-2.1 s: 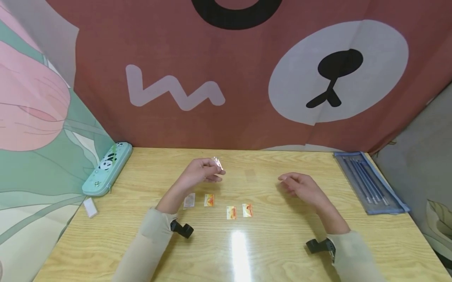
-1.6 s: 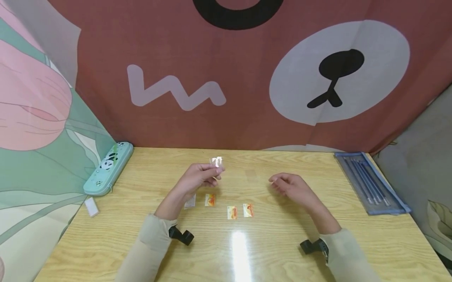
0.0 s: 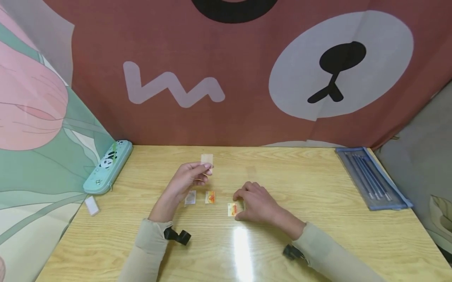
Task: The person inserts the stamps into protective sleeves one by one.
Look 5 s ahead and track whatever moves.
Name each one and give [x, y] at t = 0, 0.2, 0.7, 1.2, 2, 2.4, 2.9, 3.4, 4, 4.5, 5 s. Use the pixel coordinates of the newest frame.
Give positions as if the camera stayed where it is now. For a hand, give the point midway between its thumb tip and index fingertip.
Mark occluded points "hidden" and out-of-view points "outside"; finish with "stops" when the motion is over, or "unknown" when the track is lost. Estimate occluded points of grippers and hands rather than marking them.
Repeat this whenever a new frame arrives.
clear plastic stamp sleeve: [207, 164] [207, 163] [208, 164] [208, 165] [212, 168] [221, 178] [224, 171] [232, 168] [231, 168] [230, 169] [235, 171]
orange and yellow stamp: [232, 209] [232, 209] [232, 212] [232, 214] [247, 186] [256, 176] [261, 169] [262, 163] [262, 165] [257, 166] [254, 163]
left hand: [213, 167] [213, 168] [214, 168] [215, 168] [217, 169] [227, 179] [231, 171] [241, 168] stops
right hand: [236, 210] [236, 209] [237, 212] [237, 216] [251, 187] [259, 176] [265, 168] [265, 160] [266, 161] [262, 163] [259, 166]

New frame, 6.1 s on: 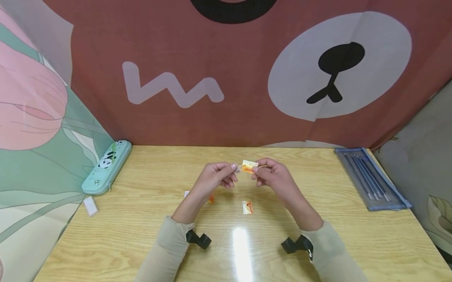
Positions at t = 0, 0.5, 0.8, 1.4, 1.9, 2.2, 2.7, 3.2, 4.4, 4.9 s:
right hand: [255, 168] [257, 174] [257, 178] [256, 180] [256, 178] [256, 174] [259, 167] [258, 167] [258, 169] [259, 173]

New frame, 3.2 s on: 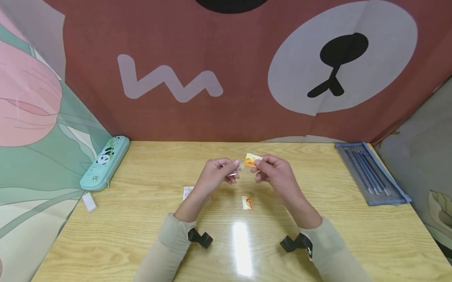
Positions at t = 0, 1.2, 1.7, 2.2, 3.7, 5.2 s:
left hand: [241, 166] [243, 168] [242, 167] [243, 163] [236, 158] [238, 160]

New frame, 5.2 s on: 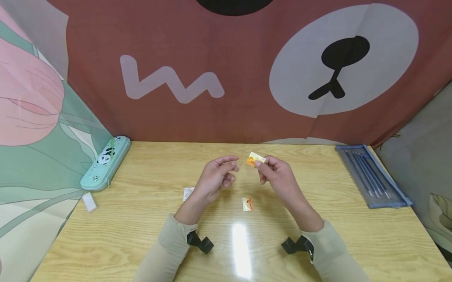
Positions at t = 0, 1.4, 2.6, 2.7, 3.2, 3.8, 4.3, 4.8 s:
clear plastic stamp sleeve: [233, 164] [233, 163] [236, 160] [236, 160] [238, 161] [240, 162] [242, 164] [246, 164]

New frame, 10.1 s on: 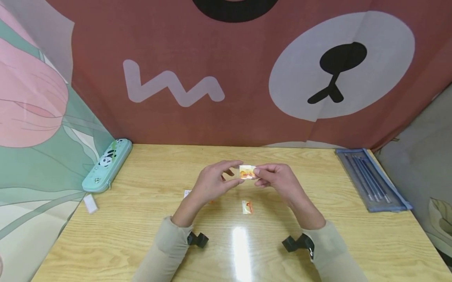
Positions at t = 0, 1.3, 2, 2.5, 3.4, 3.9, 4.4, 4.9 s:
clear plastic stamp sleeve: [247, 172] [240, 172] [230, 177] [228, 183] [225, 193] stops
orange and yellow stamp: [247, 172] [241, 172] [231, 177] [229, 183] [225, 193] stops
left hand: [246, 172] [243, 172] [235, 179] [229, 191] [226, 169] [241, 163] [246, 172] [246, 169]
right hand: [255, 171] [260, 167] [263, 170] [262, 172] [265, 182] [254, 201] [249, 204] [251, 206]

